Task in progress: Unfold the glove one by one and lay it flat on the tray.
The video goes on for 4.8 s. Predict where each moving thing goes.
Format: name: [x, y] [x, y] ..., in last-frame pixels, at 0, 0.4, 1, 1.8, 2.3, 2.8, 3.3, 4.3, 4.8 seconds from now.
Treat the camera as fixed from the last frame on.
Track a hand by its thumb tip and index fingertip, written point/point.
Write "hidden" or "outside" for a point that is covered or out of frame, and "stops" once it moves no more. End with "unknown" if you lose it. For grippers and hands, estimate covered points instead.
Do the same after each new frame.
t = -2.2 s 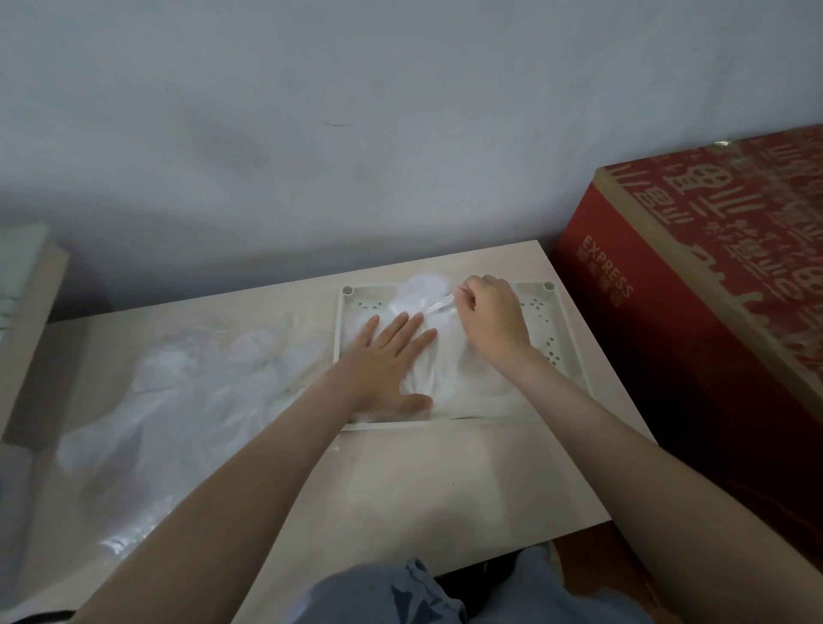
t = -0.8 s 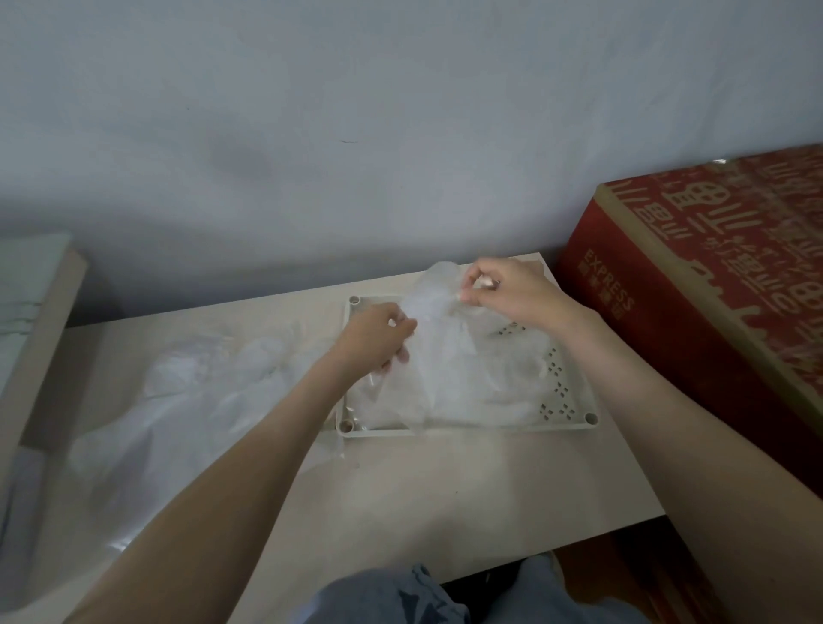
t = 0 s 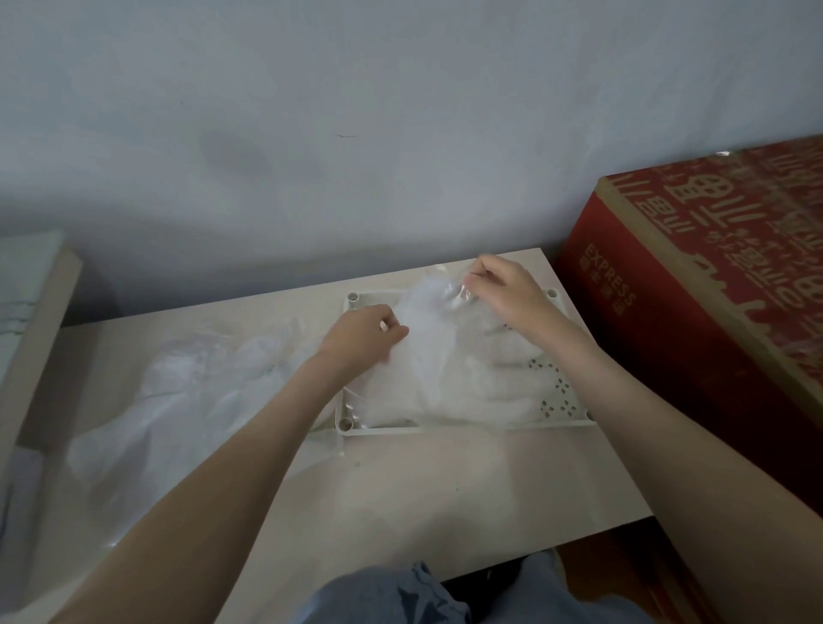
clear disposable plastic glove: [440, 350] [442, 349] [451, 348] [458, 329] [453, 353] [480, 324] [450, 305] [425, 351] [431, 341]
left hand: [402, 324]/[394, 335] [427, 311]/[422, 325] [406, 300]/[405, 316] [385, 311]/[385, 320] [385, 316]/[384, 317] [380, 339]/[413, 301] [402, 336]/[396, 308] [384, 351]/[388, 377] [367, 315]/[366, 326]
right hand: [467, 283]/[474, 294] [454, 287]/[477, 285] [495, 315]/[494, 327] [533, 265]/[513, 278] [513, 328]/[528, 331] [544, 275]/[535, 259] [510, 272]/[502, 251] [473, 298]/[475, 313] [503, 310]/[508, 322]

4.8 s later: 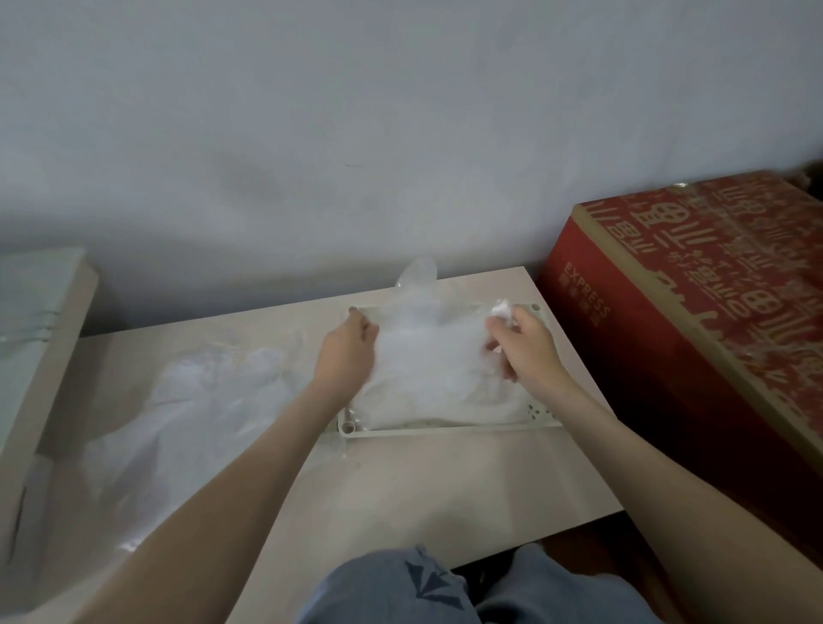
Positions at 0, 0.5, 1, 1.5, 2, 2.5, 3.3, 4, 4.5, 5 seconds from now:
clear disposable plastic glove: [427, 350] [437, 357] [440, 357] [444, 358] [442, 360] [436, 365] stops
left hand: [368, 326]/[367, 336] [368, 340]/[366, 347] [364, 347]/[369, 349] [367, 345]/[371, 349] [387, 333]/[391, 334] [371, 335]/[373, 334] [420, 376]/[416, 343] [410, 383]/[415, 346] [406, 387]/[419, 349] [424, 383]/[417, 337]
right hand: [493, 320]/[497, 331] [503, 330]/[501, 332] [515, 323]/[505, 319] [501, 339]/[512, 336] [467, 328]/[464, 305] [500, 306]/[510, 310] [441, 412]/[440, 391] [475, 387]/[468, 382] [478, 383]/[484, 387] [433, 391]/[440, 346]

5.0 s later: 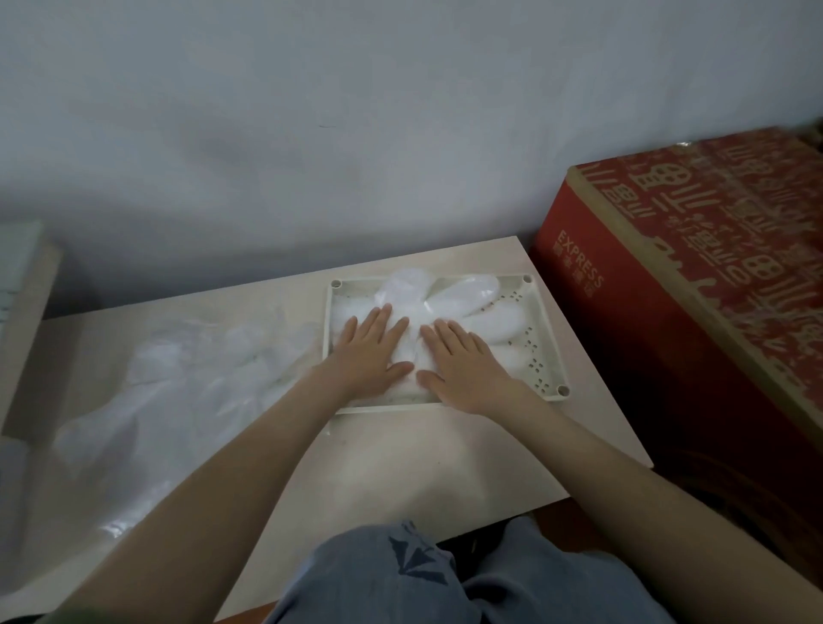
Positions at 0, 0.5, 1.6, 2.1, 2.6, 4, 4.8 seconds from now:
clear disposable plastic glove: hidden hidden [229, 374] [435, 328] [449, 346] [434, 340] [431, 341]
left hand: [410, 359]/[403, 312] [327, 336]/[329, 307] [244, 346]/[249, 348] [408, 323]/[411, 311] [407, 318]/[425, 293] [386, 289]/[387, 293] [392, 280]/[380, 297]
right hand: [420, 367]/[427, 321] [405, 362]/[405, 313] [319, 323]/[321, 360] [435, 307]/[423, 308] [467, 321]/[456, 312] [476, 326]/[500, 337] [485, 332]/[471, 325]

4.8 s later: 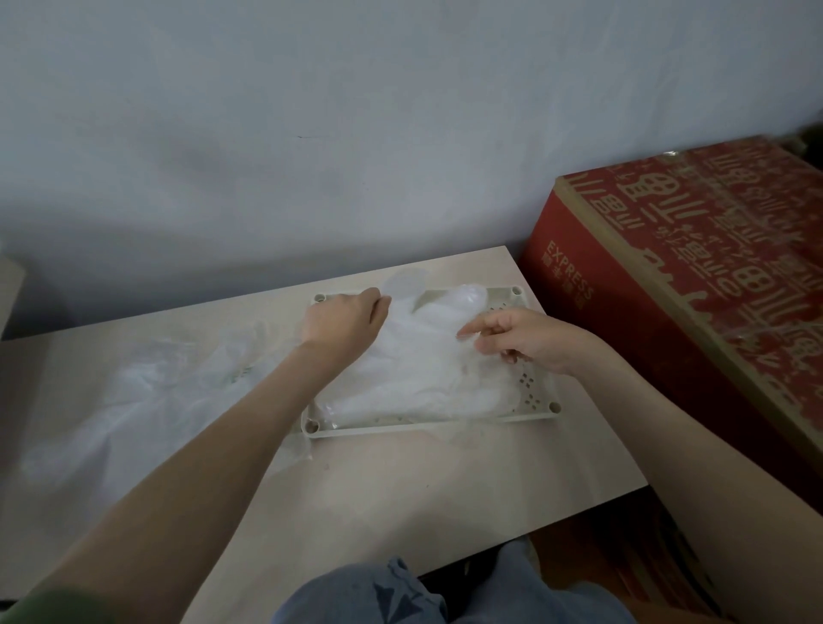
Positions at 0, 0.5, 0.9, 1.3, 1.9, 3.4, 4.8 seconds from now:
left hand: [377, 294]/[365, 312] [381, 289]/[364, 306] [383, 298]/[364, 317] [392, 295]/[374, 316] [368, 294]/[356, 303] [397, 328]/[386, 289] [300, 354]/[301, 347]
right hand: [474, 347]/[459, 341] [479, 326]/[504, 325] [485, 310]/[478, 295] [435, 319]/[434, 321] [439, 295]/[450, 286] [452, 338]/[469, 306] [330, 325]/[300, 339]

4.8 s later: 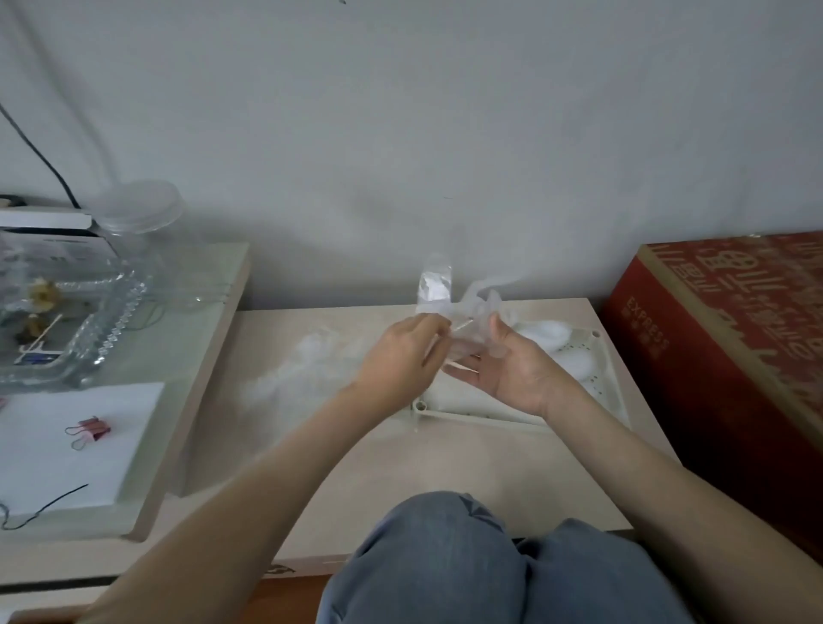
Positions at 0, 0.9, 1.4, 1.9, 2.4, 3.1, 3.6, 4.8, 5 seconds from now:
clear disposable plastic glove: [460, 319] [500, 369] [497, 375] [493, 370] [501, 373] [502, 376] [502, 375] [507, 371] [511, 370]
left hand: [443, 336]/[441, 334] [498, 342]/[483, 309] [477, 330]/[470, 345] [472, 329]/[470, 334] [475, 333]/[470, 341] [474, 336]/[469, 344] [480, 326]/[466, 344] [505, 377]/[498, 330] [506, 379]/[500, 331]
right hand: [479, 312]/[442, 328] [517, 353]/[501, 345] [525, 329]/[515, 343] [518, 380]/[522, 326] [546, 327]/[545, 349] [534, 351]/[531, 348] [541, 335]/[537, 342] [571, 320]/[572, 316] [538, 332]/[536, 320]

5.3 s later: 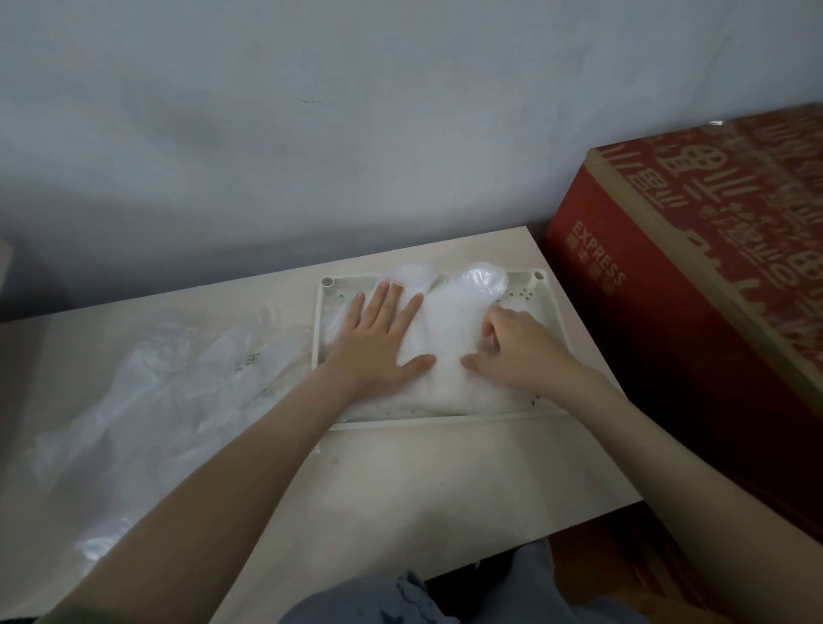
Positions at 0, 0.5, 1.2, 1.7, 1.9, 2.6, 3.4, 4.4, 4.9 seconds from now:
left hand: [432, 355]/[416, 289] [431, 351]/[414, 288] [431, 351]/[412, 289] [433, 353]/[414, 290] [433, 354]/[414, 290] [432, 352]/[411, 291] [434, 356]/[411, 292] [439, 364]/[411, 293] [419, 326]/[411, 287]
right hand: [464, 358]/[483, 338] [493, 333]/[497, 343] [518, 330]/[509, 328] [496, 367]/[487, 357] [499, 347]/[502, 352] [505, 322]/[489, 335] [508, 364]/[488, 322] [446, 367]/[455, 320] [475, 344]/[486, 298]

